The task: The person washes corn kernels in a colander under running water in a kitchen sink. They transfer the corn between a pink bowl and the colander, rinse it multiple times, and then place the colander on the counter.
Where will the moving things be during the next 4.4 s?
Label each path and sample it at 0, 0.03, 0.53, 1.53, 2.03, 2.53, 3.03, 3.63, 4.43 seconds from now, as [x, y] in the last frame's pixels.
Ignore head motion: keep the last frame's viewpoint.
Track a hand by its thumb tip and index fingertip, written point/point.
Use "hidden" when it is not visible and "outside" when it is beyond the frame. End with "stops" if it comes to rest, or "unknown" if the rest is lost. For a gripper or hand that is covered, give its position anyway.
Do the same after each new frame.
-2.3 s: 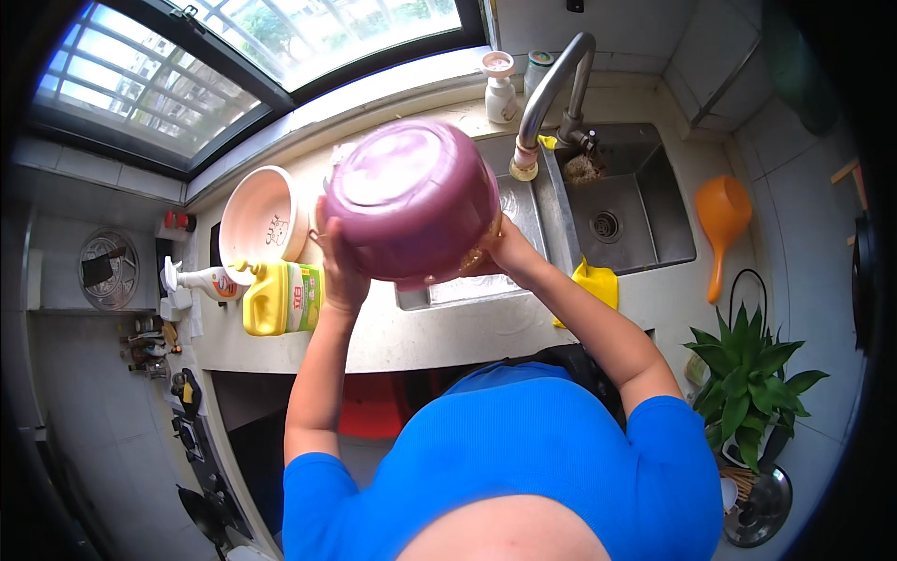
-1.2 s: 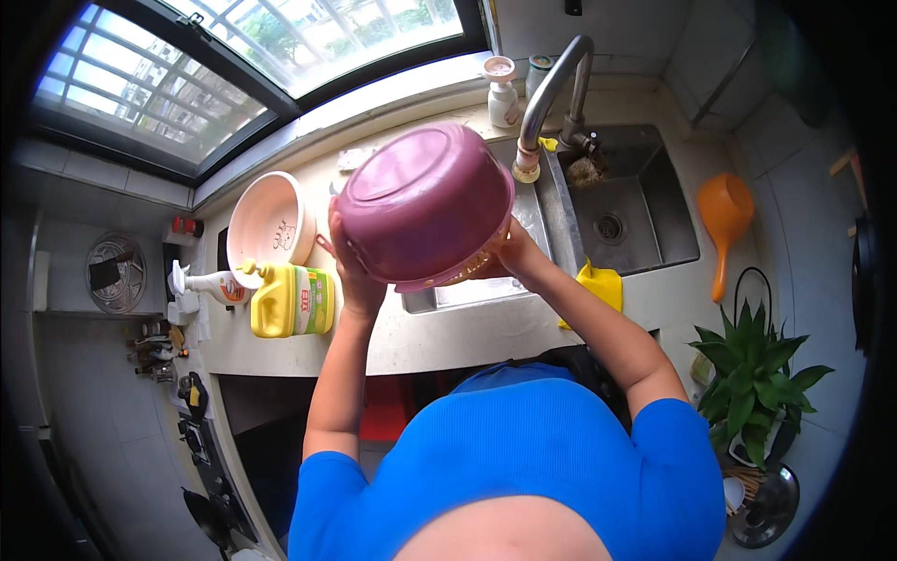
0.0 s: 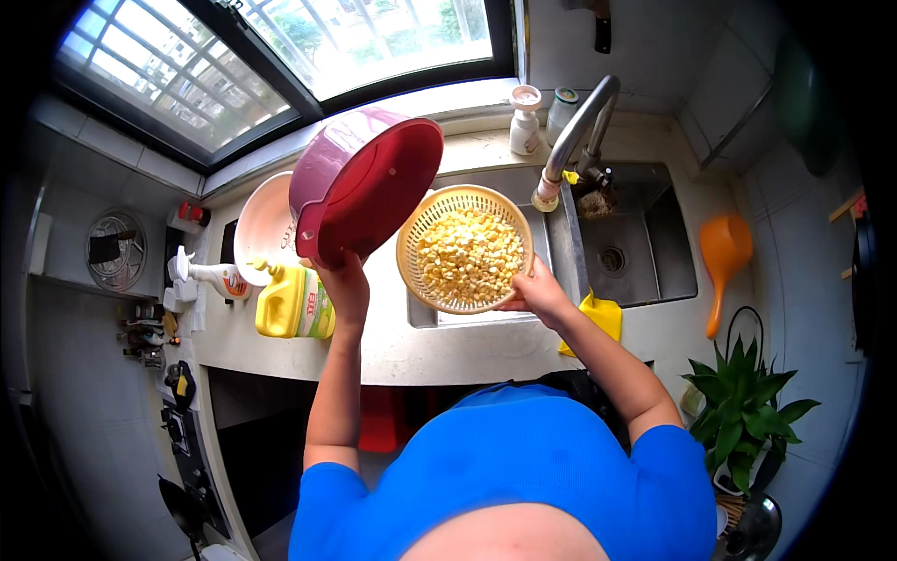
pink plastic bowl: [367, 189] [363, 191] [458, 268] [364, 210] [403, 257] [476, 280] [455, 298] stops
beige colander with corn kernels: [465, 250] [466, 250] [506, 216] [489, 254] [507, 263] [477, 278] [456, 295] [454, 298] [453, 302]
left hand: [349, 254]/[328, 230] [343, 251]/[322, 229] [406, 286]/[397, 275] [364, 277]/[354, 250] [394, 299]/[368, 275] [442, 318]/[429, 292] [435, 340]/[415, 311] [437, 355]/[422, 325] [431, 361]/[417, 331]
right hand: [513, 281]/[511, 252] [515, 281]/[513, 253] [519, 280]/[518, 257] [537, 286]/[536, 259] [563, 294]/[561, 270] [537, 282]/[532, 245] [512, 303]/[510, 267] [484, 296]/[471, 287] [472, 283]/[475, 280]

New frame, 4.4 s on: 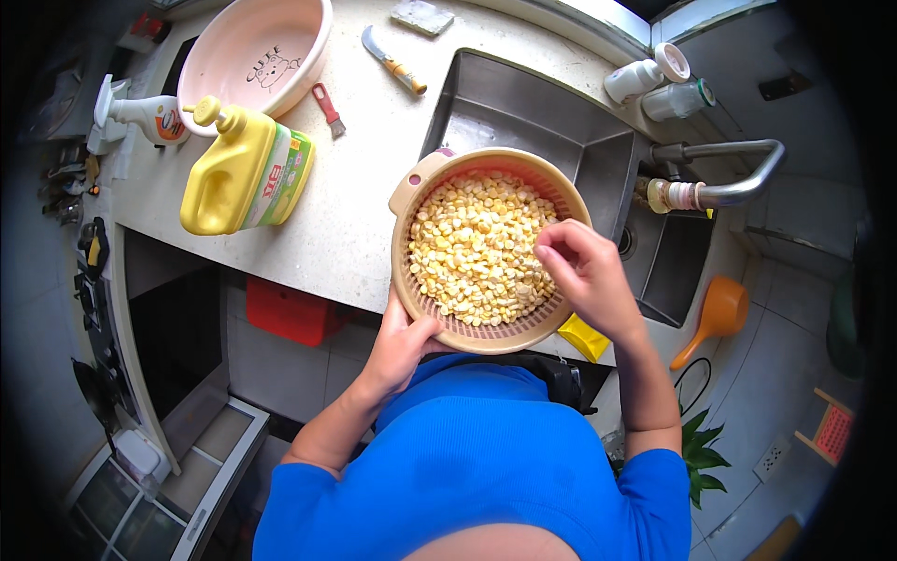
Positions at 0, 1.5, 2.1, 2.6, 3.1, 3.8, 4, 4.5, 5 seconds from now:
pink plastic bowl: [488, 250] [459, 245] [461, 240] [461, 243] [450, 240] [452, 243] [453, 242] [444, 237] [453, 241]
beige colander with corn kernels: [489, 250] [461, 246] [463, 240] [462, 243] [450, 240] [453, 243] [455, 243] [444, 236] [453, 241]
left hand: [438, 323]/[421, 265] [413, 325]/[388, 265] [415, 322]/[390, 260] [414, 324]/[392, 263] [413, 319]/[387, 266] [415, 323]/[390, 269] [415, 323]/[389, 267] [410, 320]/[377, 263] [413, 322]/[385, 263]
right hand: [542, 252]/[544, 249] [471, 285]/[466, 277] [482, 274]/[480, 267] [491, 265]/[482, 255] [584, 201]/[582, 174] [547, 222]/[542, 224] [617, 181]/[611, 171] [448, 253]/[434, 221] [459, 248]/[434, 222]

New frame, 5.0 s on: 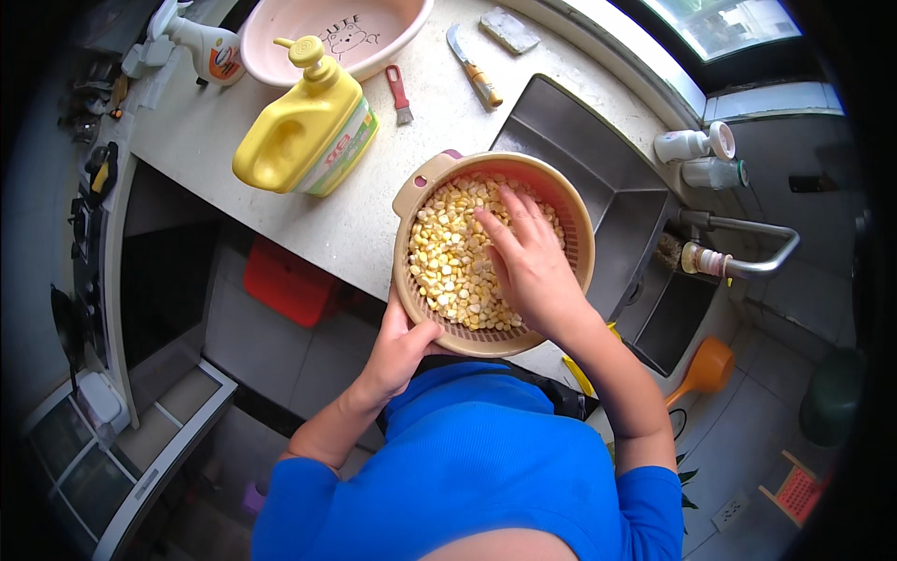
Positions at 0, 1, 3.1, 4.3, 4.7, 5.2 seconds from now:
beige colander with corn kernels: [492, 254] [416, 233] [211, 353] [243, 499] [295, 507] [245, 501]
left hand: [437, 325]/[417, 261] [376, 311]/[369, 260] [227, 407]/[230, 387] [263, 519]/[268, 512] [301, 519]/[306, 515] [260, 520]/[259, 511]
right hand: [499, 263]/[481, 232] [617, 283]/[612, 270] [522, 242]/[516, 232] [194, 391]/[195, 393] [191, 424]/[195, 424] [180, 429]/[183, 425]

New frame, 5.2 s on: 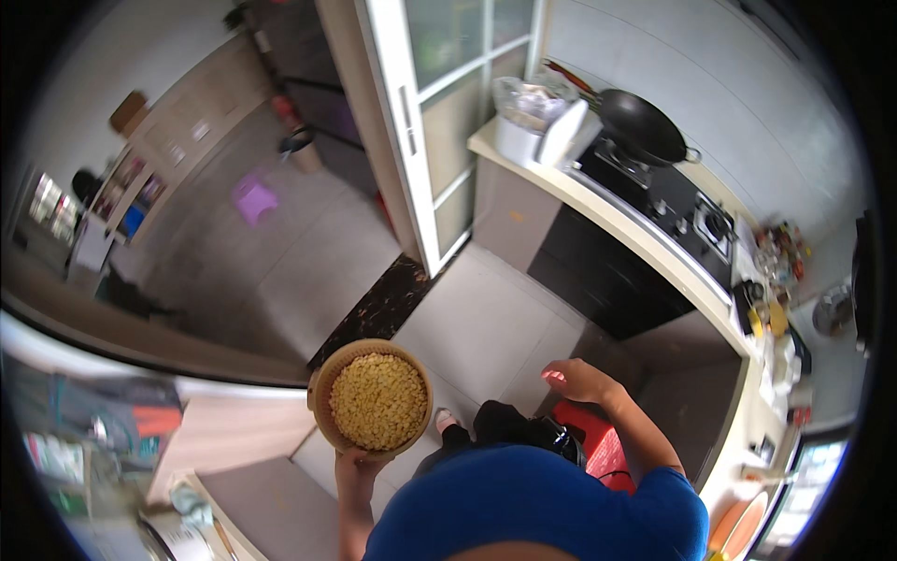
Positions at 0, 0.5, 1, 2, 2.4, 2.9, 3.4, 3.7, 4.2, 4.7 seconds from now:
beige colander with corn kernels: [373, 400] [550, 263] [666, 234] [718, 268] [703, 215] [710, 251] stops
left hand: [365, 456]/[360, 428] [491, 310]/[496, 289] [615, 244]/[619, 238] [685, 264]/[684, 267] [665, 217]/[662, 218] [675, 251]/[674, 252] [678, 251]/[669, 252] [638, 247]/[635, 250] [597, 231]/[598, 233] [564, 265]/[570, 267]
right hand: [551, 380]/[545, 375] [592, 328]/[582, 324] [665, 334]/[659, 333] [720, 346]/[718, 343] [719, 341]/[717, 337] [722, 336]/[720, 332] [730, 350]/[728, 348] [716, 333]/[715, 332] [693, 329]/[692, 327] [652, 399]/[651, 396]

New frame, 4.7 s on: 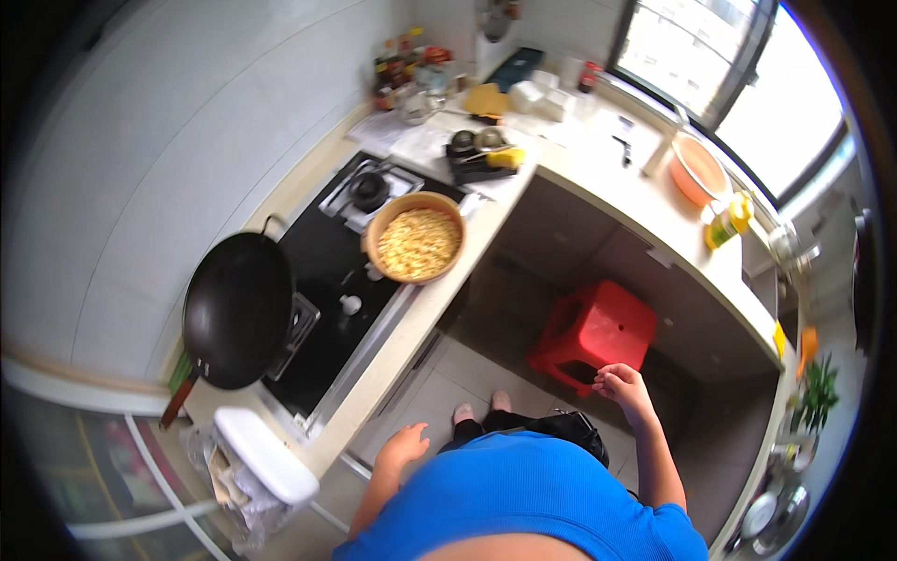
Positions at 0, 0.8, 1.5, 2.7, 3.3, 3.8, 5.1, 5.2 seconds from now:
yellow rubber gloves: [778, 338] [778, 338] [778, 338] [778, 338] [781, 339] [784, 339] [785, 303] [786, 300]
left hand: [428, 439]/[424, 423] [612, 428]/[613, 414] [675, 347]/[675, 337] [788, 332]/[786, 331] [804, 322]/[802, 321] [843, 357]/[840, 355] [779, 324]/[777, 320] [778, 324]/[776, 320]
right hand: [605, 375]/[600, 373] [703, 469]/[700, 466] [748, 415]/[745, 412] [803, 324]/[801, 321] [797, 321]/[795, 319] [789, 329]/[785, 326] [803, 306]/[801, 305] [806, 302]/[803, 301]

